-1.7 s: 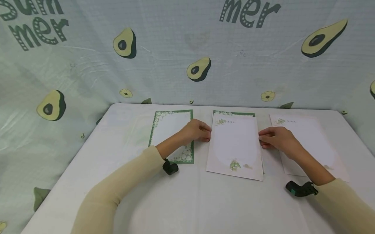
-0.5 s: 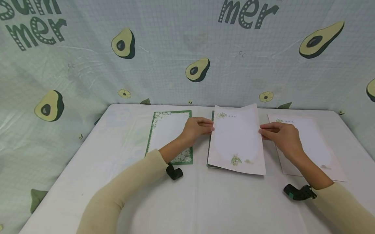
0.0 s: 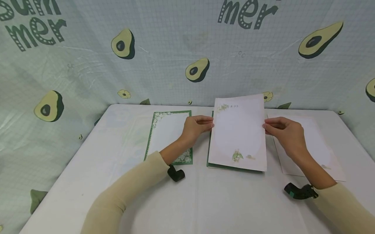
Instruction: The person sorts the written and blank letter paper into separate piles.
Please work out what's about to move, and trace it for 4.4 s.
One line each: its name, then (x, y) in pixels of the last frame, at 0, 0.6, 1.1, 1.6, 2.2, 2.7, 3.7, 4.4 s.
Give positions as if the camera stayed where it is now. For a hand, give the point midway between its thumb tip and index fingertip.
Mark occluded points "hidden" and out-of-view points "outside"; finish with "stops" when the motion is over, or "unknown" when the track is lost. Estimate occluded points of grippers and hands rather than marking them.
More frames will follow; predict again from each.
pink floral letter sheet: (238, 133) (241, 135) (240, 133) (242, 131) (245, 131) (252, 130) (263, 135) (278, 133)
left hand: (211, 123) (213, 123) (212, 122) (213, 118) (216, 117) (222, 117) (240, 116) (252, 114)
right hand: (262, 123) (263, 125) (262, 124) (267, 122) (271, 122) (279, 122) (286, 129) (302, 127)

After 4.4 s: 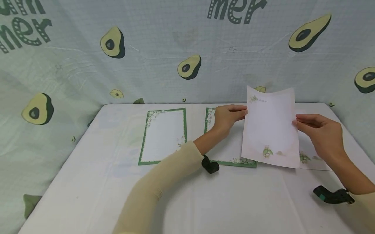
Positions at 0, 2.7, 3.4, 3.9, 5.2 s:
pink floral letter sheet: (270, 128) (297, 137) stops
left hand: (244, 110) (259, 118) (206, 121) (202, 123) (206, 125)
right hand: (294, 121) (308, 124) (257, 130) (248, 131) (249, 131)

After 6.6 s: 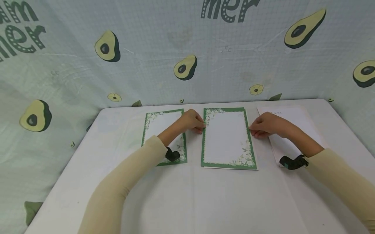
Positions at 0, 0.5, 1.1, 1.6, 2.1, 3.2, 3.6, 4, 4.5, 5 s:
green-bordered letter sheet: (227, 137) (227, 136) (228, 131) (223, 124) (215, 118) (201, 118) (194, 121) (185, 123) (173, 126) (163, 132)
left hand: (202, 126) (203, 123) (205, 117) (198, 110) (191, 106) (175, 108) (169, 110) (161, 113) (151, 116) (142, 121)
right hand: (247, 131) (244, 128) (244, 121) (242, 117) (235, 111) (222, 113) (215, 116) (205, 117) (193, 118) (180, 124)

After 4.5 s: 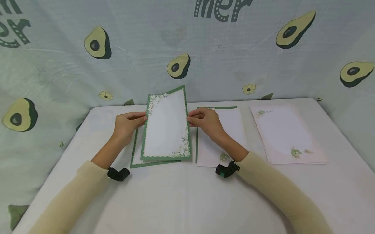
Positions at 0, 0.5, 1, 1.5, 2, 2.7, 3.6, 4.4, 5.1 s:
green-bordered letter sheet: (166, 125) (156, 131) (155, 136) stops
left hand: (144, 115) (134, 121) (133, 128) (134, 129) (147, 127) (175, 131) (193, 130) (195, 131) (196, 126)
right hand: (186, 118) (174, 123) (174, 129) (176, 127) (201, 119) (243, 125) (241, 129) (240, 128) (239, 125)

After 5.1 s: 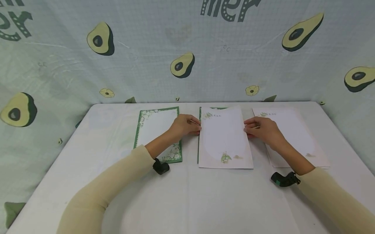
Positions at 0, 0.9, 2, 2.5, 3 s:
pink floral letter sheet: (224, 136) (225, 129) (234, 122) (245, 122) (254, 130)
left hand: (199, 127) (198, 120) (206, 115) (217, 114) (229, 118)
right hand: (242, 127) (244, 119) (256, 113) (267, 115) (273, 119)

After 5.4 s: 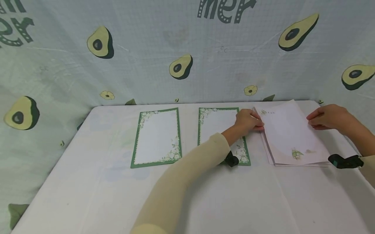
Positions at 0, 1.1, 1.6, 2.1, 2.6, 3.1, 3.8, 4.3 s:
left hand: (260, 122) (258, 126) (258, 126) (243, 118) (210, 114) (191, 118) (192, 124) (194, 126)

